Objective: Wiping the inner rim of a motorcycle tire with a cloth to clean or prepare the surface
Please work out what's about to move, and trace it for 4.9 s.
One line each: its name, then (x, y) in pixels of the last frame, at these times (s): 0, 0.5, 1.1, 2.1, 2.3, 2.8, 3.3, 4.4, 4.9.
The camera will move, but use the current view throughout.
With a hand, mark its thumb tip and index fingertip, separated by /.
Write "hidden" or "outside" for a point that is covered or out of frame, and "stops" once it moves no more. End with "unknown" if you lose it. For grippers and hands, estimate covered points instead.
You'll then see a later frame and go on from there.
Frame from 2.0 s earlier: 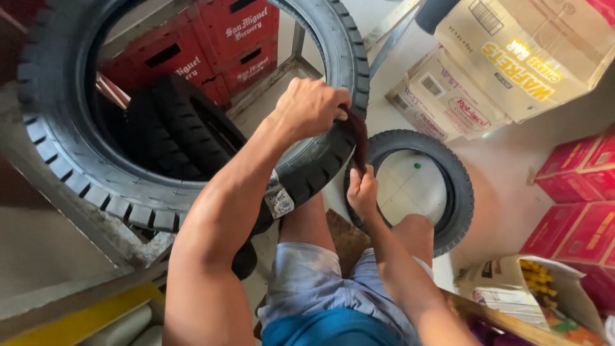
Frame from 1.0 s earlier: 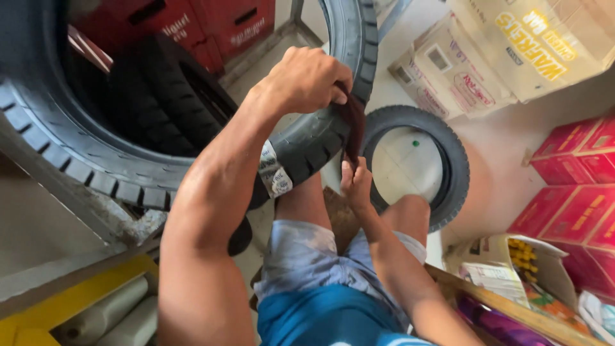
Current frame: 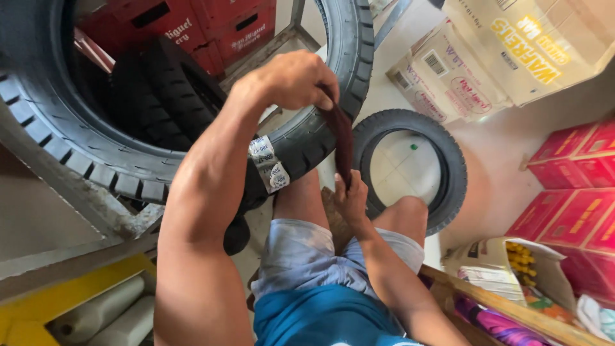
maroon cloth: (342, 139) (311, 78) (322, 141) (241, 158) (247, 151) (294, 125) (329, 68) (334, 73) (321, 91)
black motorcycle tire with white label: (183, 53) (183, 53) (183, 53) (183, 53) (209, 38) (213, 43) (205, 45) (167, 54) (167, 54)
left hand: (328, 105)/(334, 101) (268, 5)/(264, 12) (299, 96)/(301, 98) (180, 141)/(177, 136) (189, 140)/(186, 136) (241, 96)/(241, 87) (301, 11)/(290, 14) (279, 13)/(279, 10) (301, 56)/(288, 50)
right hand: (339, 176)/(344, 178) (338, 149)/(342, 145) (326, 185)/(329, 186) (280, 181)/(279, 181) (287, 170)/(289, 162) (335, 150)/(335, 149) (355, 117)/(361, 118) (382, 116)/(382, 132) (346, 133)/(350, 111)

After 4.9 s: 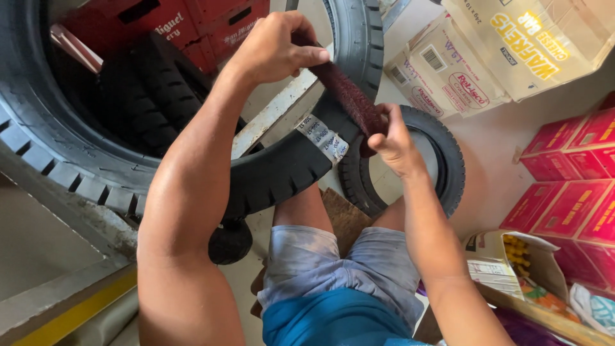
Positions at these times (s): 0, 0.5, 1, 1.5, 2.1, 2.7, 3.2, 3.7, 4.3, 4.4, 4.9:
maroon cloth: (348, 93) (368, 78) (360, 74) (369, 116) (353, 70) (365, 129) (330, 112) (348, 132) (332, 144) (335, 152) (316, 121)
black motorcycle tire with white label: (178, 58) (178, 58) (178, 58) (178, 58) (175, 45) (171, 56) (182, 82) stops
left hand: (328, 57)/(312, 50) (347, 46)/(324, 36) (342, 44)/(327, 32) (357, 99)/(353, 86) (314, 35)/(309, 22) (355, 114)/(350, 103) (307, 74)/(303, 62) (321, 104)/(320, 92) (320, 112)/(316, 99) (328, 126)/(327, 113) (296, 111)/(296, 101)
right hand: (377, 139)/(373, 113) (393, 106)/(400, 108) (378, 109)/(385, 106) (362, 147)/(365, 140) (386, 124)/(395, 120) (354, 161)/(357, 150) (358, 159)/(362, 155) (349, 168)/(351, 163) (333, 184)/(339, 178) (332, 191)/(336, 187) (333, 177)/(340, 169)

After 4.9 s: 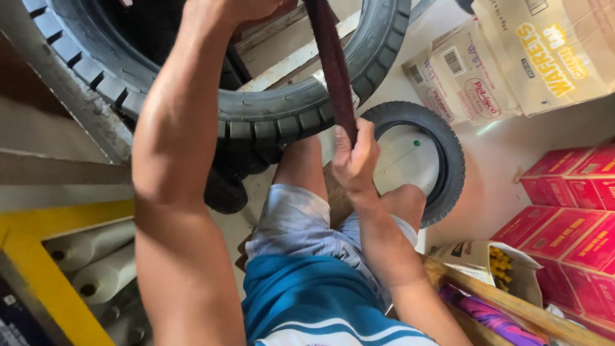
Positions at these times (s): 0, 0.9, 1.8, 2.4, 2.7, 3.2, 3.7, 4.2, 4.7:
maroon cloth: (333, 67) (276, 101) (333, 91) (398, 50) (370, 71) (371, 63) (364, 88) (373, 83) (353, 96)
black motorcycle tire with white label: (216, 12) (216, 12) outside outside outside outside (240, 12) stops
left hand: (316, 52)/(318, 43) (241, 46)/(235, 39) (282, 78)/(274, 75) outside (362, 26)/(369, 23) (356, 3)/(362, 5) (354, 41)/(357, 38) (360, 38)/(360, 32) (342, 43)/(344, 43)
right hand: (339, 128)/(347, 123) (298, 155)/(298, 144) (350, 115)/(353, 103) (401, 100)/(402, 99) (365, 120)/(365, 119) (372, 113)/(370, 112) (357, 138)/(361, 135) (359, 129)/(365, 117) (348, 151)/(353, 148)

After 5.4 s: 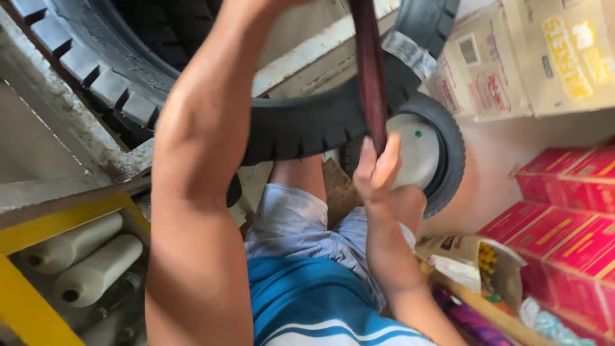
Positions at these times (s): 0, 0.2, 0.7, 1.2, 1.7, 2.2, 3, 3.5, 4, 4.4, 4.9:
maroon cloth: (371, 72) (363, 74) (372, 114) (372, 85) (353, 141) (342, 87) (281, 102) (367, 102) (404, 45) (392, 103) (418, 40)
black motorcycle tire with white label: (231, 10) (231, 10) (231, 10) (231, 10) (231, 10) (231, 10) outside outside outside outside outside
right hand: (370, 141)/(375, 141) (365, 144)/(372, 137) (346, 162)/(352, 162) (363, 151)/(374, 142) (331, 182)/(335, 176) (336, 159)/(338, 155) (305, 136)/(311, 122) (388, 137)/(388, 134) (401, 108)/(400, 100) (365, 133)/(365, 134) (435, 114)/(435, 103)

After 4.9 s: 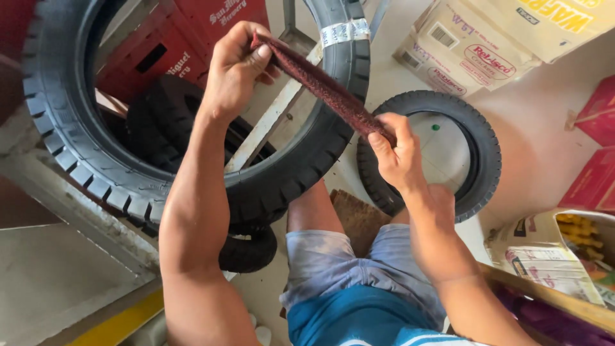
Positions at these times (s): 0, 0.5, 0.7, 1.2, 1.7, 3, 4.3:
maroon cloth: (325, 88) (328, 117) (330, 120) (337, 122) (338, 118) (312, 99) (313, 93)
left hand: (266, 48)/(271, 47) (291, 79)/(277, 80) (300, 86)/(274, 82) (295, 85)/(293, 87) (302, 75)/(296, 82) (273, 83)/(270, 86) (258, 60)/(257, 66)
right hand: (374, 136)/(376, 123) (364, 135)/(366, 143) (357, 126)/(370, 147) (365, 138)/(366, 129) (368, 129)/(374, 145) (351, 98)/(361, 100) (373, 104)/(369, 119)

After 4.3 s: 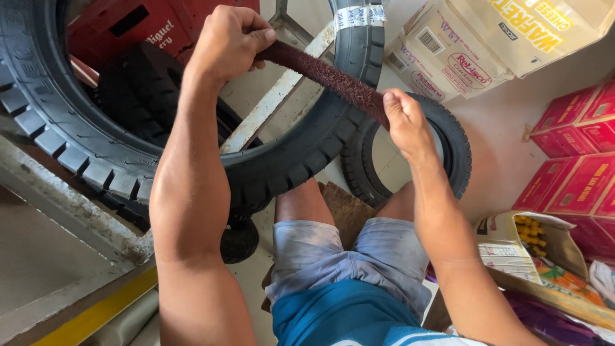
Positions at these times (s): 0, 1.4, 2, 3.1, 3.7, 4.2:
maroon cloth: (327, 76) (366, 69) (374, 104) (359, 86) (356, 127) (342, 85)
left hand: (272, 33)/(270, 39) (326, 27)/(329, 29) (380, 76)/(375, 79) (343, 52)/(339, 48) (348, 100)/(351, 99) (315, 28)/(312, 28)
right hand: (386, 93)/(378, 110) (398, 99)/(397, 100) (367, 129)/(369, 126) (372, 129)/(371, 126) (356, 162)/(357, 156) (369, 135)/(373, 132)

